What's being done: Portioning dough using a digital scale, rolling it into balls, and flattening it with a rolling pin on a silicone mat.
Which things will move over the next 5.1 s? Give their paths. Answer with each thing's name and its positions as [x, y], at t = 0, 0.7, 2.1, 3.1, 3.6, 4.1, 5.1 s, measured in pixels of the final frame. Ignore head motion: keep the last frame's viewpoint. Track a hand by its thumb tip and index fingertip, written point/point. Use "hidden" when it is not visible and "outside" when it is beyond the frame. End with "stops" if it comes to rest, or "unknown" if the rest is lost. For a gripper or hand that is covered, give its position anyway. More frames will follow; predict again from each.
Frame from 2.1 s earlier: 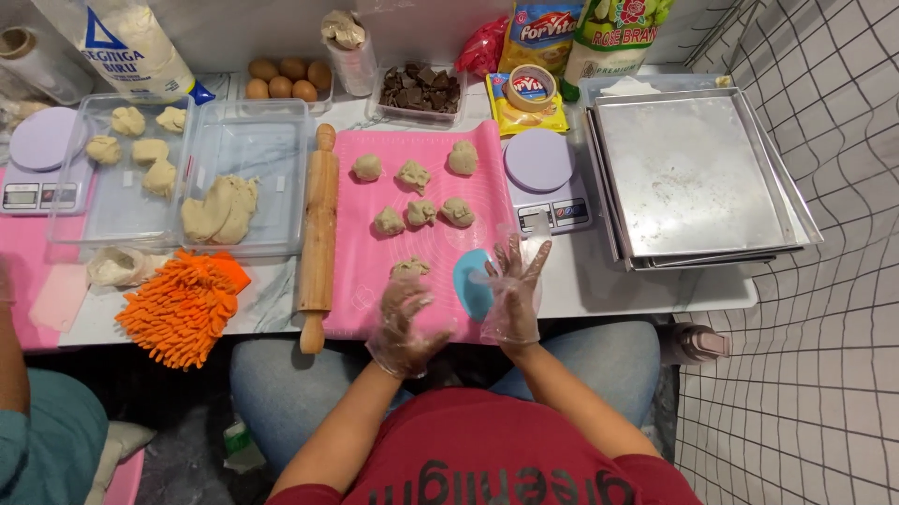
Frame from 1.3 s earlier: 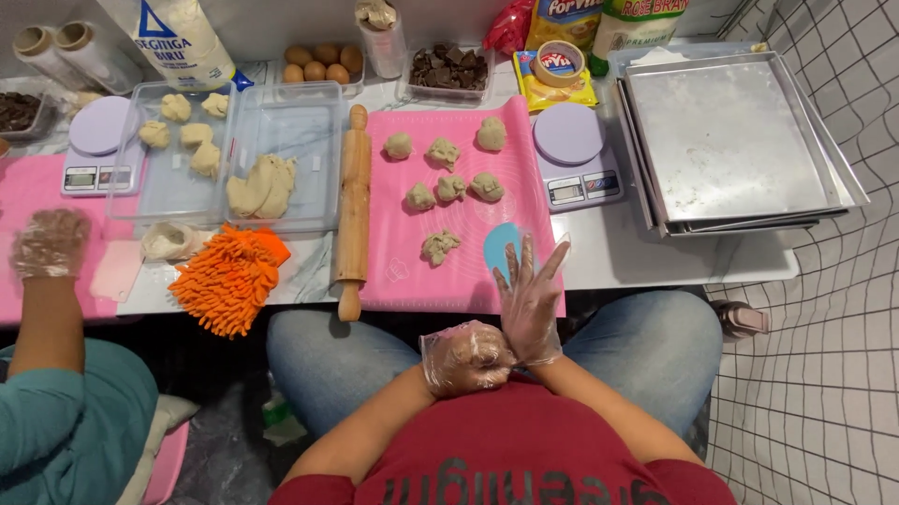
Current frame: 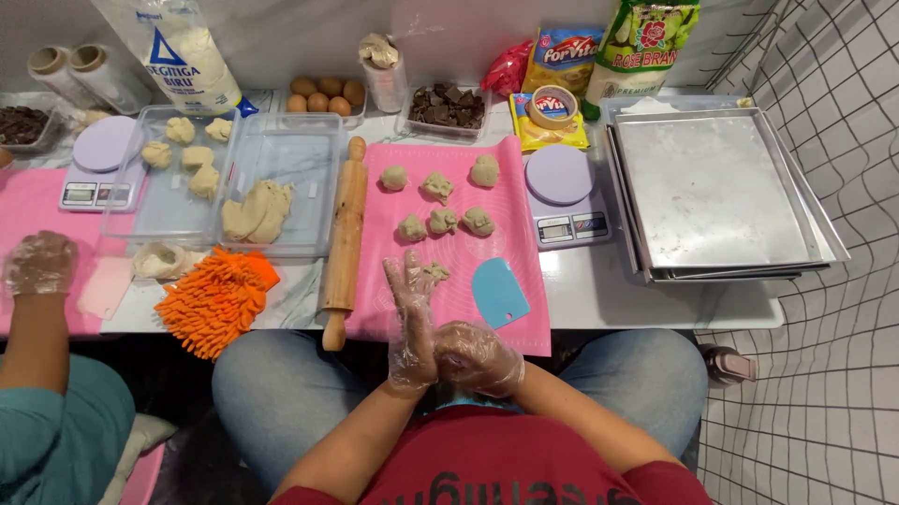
beige dough ball: [430, 274] [430, 274] [416, 281] [446, 286] [445, 275] [475, 278] [469, 284]
left hand: [436, 293]/[383, 249] [436, 259]/[414, 220] [358, 243]/[369, 237] [365, 239]/[374, 236] [365, 237]/[374, 234] [357, 230]/[363, 226] [274, 196]/[248, 190]
right hand: [434, 348]/[431, 340] [412, 343]/[418, 304] [396, 278]/[401, 272] [434, 296]/[432, 282] [455, 247]/[440, 260] [490, 238]/[478, 270] [455, 272]/[457, 278]

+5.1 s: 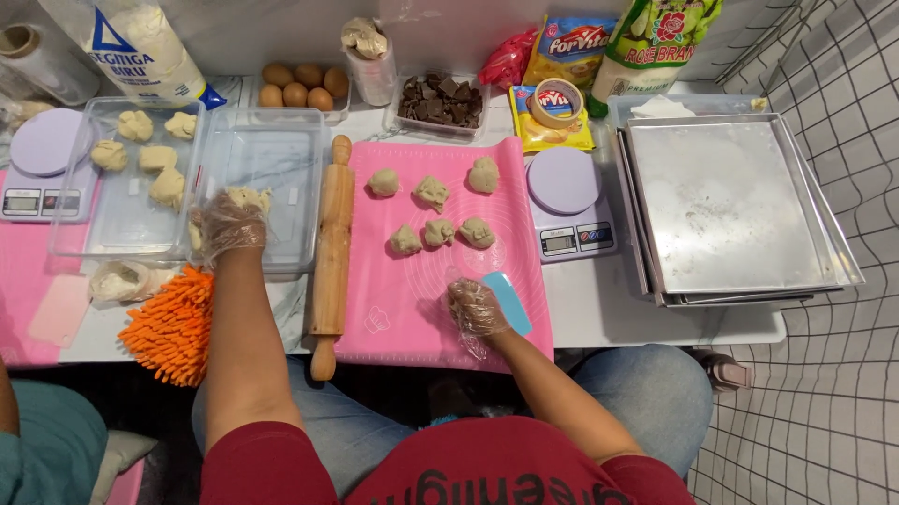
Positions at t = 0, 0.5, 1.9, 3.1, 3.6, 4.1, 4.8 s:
left hand: [246, 197]/[217, 192] [238, 193]/[224, 198] [168, 180]/[152, 161] [442, 334]/[450, 289] [371, 275]/[381, 257] [353, 254]/[382, 228] [330, 257]/[356, 224]
right hand: [447, 287]/[451, 293] [447, 287]/[450, 292] [448, 287]/[450, 292] [441, 305]/[443, 265] [446, 287]/[457, 296] [433, 302]/[430, 292] [439, 297]/[443, 288]

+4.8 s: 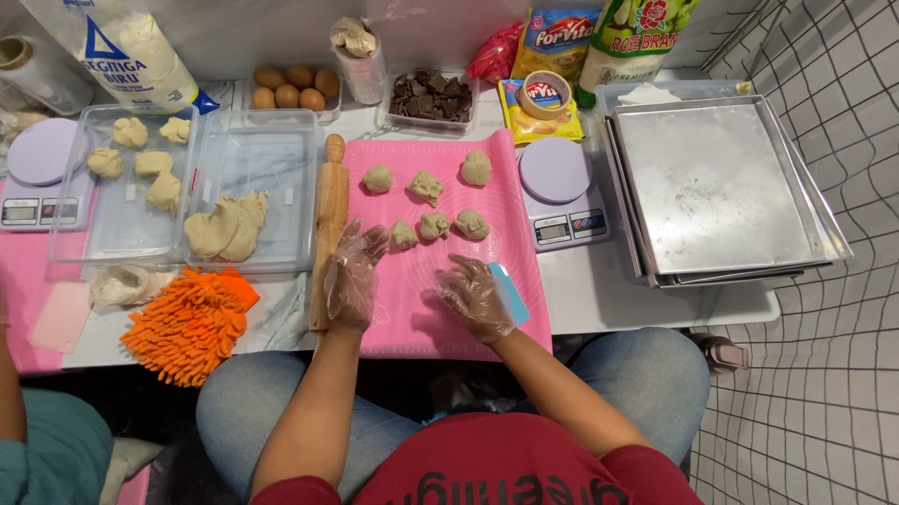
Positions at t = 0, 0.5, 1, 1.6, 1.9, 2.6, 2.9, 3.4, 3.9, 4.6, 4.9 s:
beige dough ball: [465, 286] [467, 284] [487, 284] [490, 294] [490, 282] [470, 294] [454, 302] [526, 268] [582, 181] [562, 158] [562, 158]
left hand: [331, 255]/[355, 223] [332, 258]/[354, 223] [332, 256]/[353, 222] [338, 256]/[357, 226] [343, 257]/[358, 226] [354, 248]/[365, 229] [353, 252]/[365, 228] [363, 245]/[365, 227] [359, 252]/[373, 239] [367, 253]/[376, 242] [377, 252]/[389, 254]
right hand: [441, 291]/[444, 282] [433, 305]/[451, 301] [497, 246]/[486, 262] [507, 254]/[489, 292] [487, 264]/[475, 289] [438, 304]/[450, 280] [436, 302]/[437, 302] [510, 251]/[525, 246] [562, 165]/[570, 172] [622, 151]/[603, 131] [499, 317]/[511, 327]

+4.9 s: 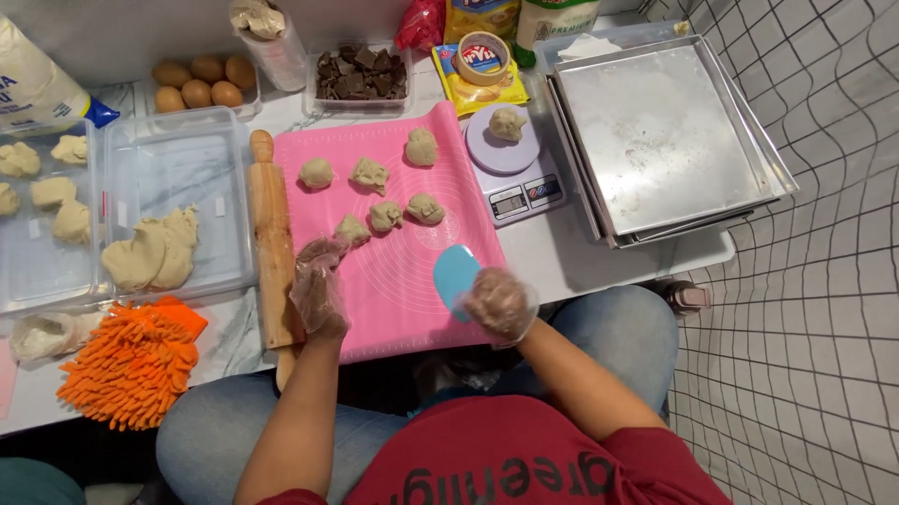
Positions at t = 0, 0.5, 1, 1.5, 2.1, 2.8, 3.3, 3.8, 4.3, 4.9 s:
left hand: [320, 261]/[334, 261] [309, 260]/[318, 244] [315, 259]/[324, 248] [312, 251]/[318, 239] [320, 252]/[333, 250] [318, 256]/[321, 238] [318, 250]/[323, 237] [313, 256]/[318, 241] [309, 258]/[320, 246] [374, 269]/[368, 244]
right hand: [465, 304]/[479, 312] [453, 255]/[470, 259] [502, 131]/[504, 121] [511, 153]/[511, 147] [519, 173]/[508, 152] [448, 276]/[447, 269] [504, 186]/[513, 182] [510, 138]/[515, 144] [511, 177]/[508, 166] [428, 268]/[422, 255]

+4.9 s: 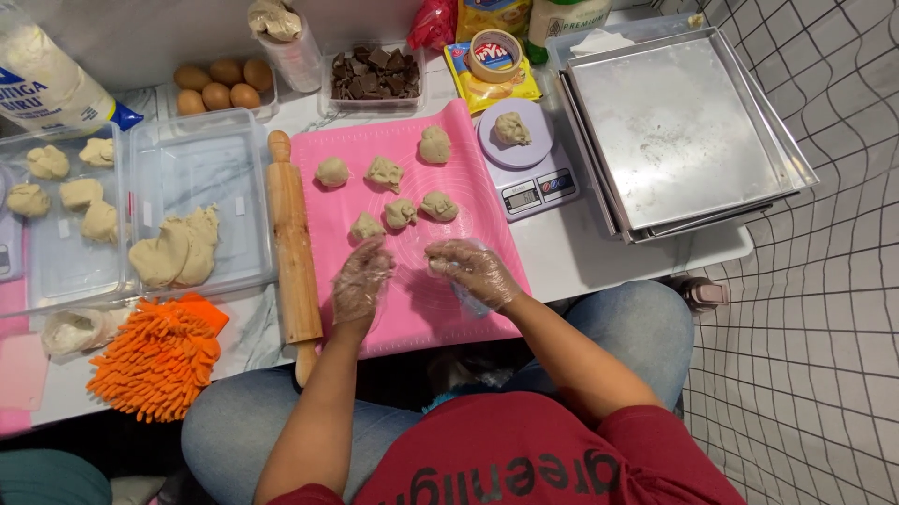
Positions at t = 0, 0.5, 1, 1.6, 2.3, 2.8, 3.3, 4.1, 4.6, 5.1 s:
left hand: [384, 263]/[378, 239] [416, 292]/[411, 270] [369, 271]/[362, 253] [158, 260]/[167, 282] [447, 296]/[420, 275] [494, 313]/[487, 297] [508, 353]/[508, 330] [406, 282]/[390, 260] [295, 293]/[315, 233] [308, 301]/[315, 237]
right hand: [437, 262]/[431, 250] [421, 280]/[421, 273] [435, 253]/[436, 224] [461, 250]/[456, 234] [542, 223]/[489, 192] [531, 239]/[496, 203] [539, 239]/[516, 200] [414, 361]/[407, 357] [414, 360]/[417, 329] [421, 360]/[422, 356]

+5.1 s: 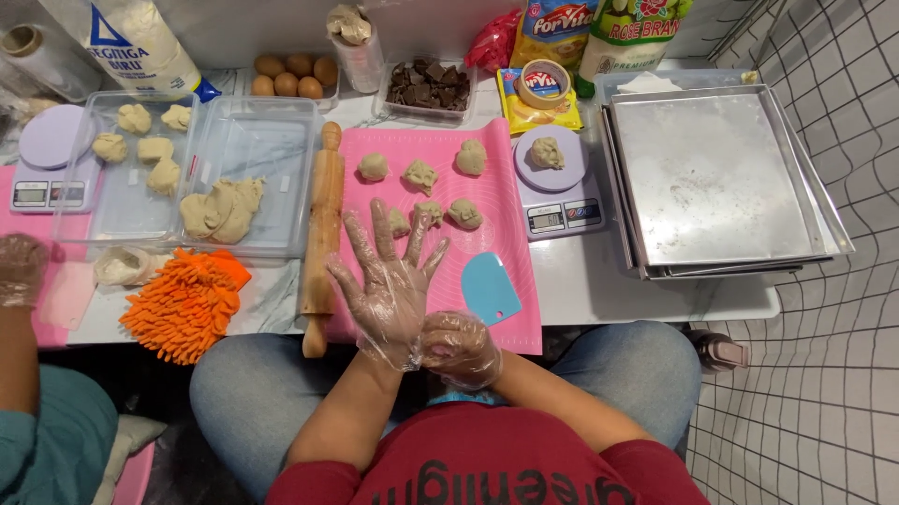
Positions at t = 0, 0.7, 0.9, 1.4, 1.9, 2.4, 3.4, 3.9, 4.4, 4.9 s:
beige dough ball: [544, 153] [544, 153] [544, 153] [544, 153] [544, 153] [544, 153] [544, 153] [544, 150] [563, 138] [466, 256]
left hand: [328, 265]/[346, 212] [457, 265]/[453, 217] [462, 267]/[440, 208] [470, 277]/[446, 223] [444, 255]/[432, 232] [534, 330]/[534, 304] [415, 279]/[422, 300] [410, 264]/[420, 278] [403, 261]/[414, 267] [319, 234]/[335, 242]
right hand: [421, 348]/[423, 346] [428, 311]/[419, 311] [399, 362]/[395, 343] [416, 323]/[420, 317] [458, 326]/[439, 284] [570, 248]/[558, 212] [499, 228]/[505, 242] [519, 151]/[536, 139] [579, 107]/[566, 116] [481, 217]/[465, 258]

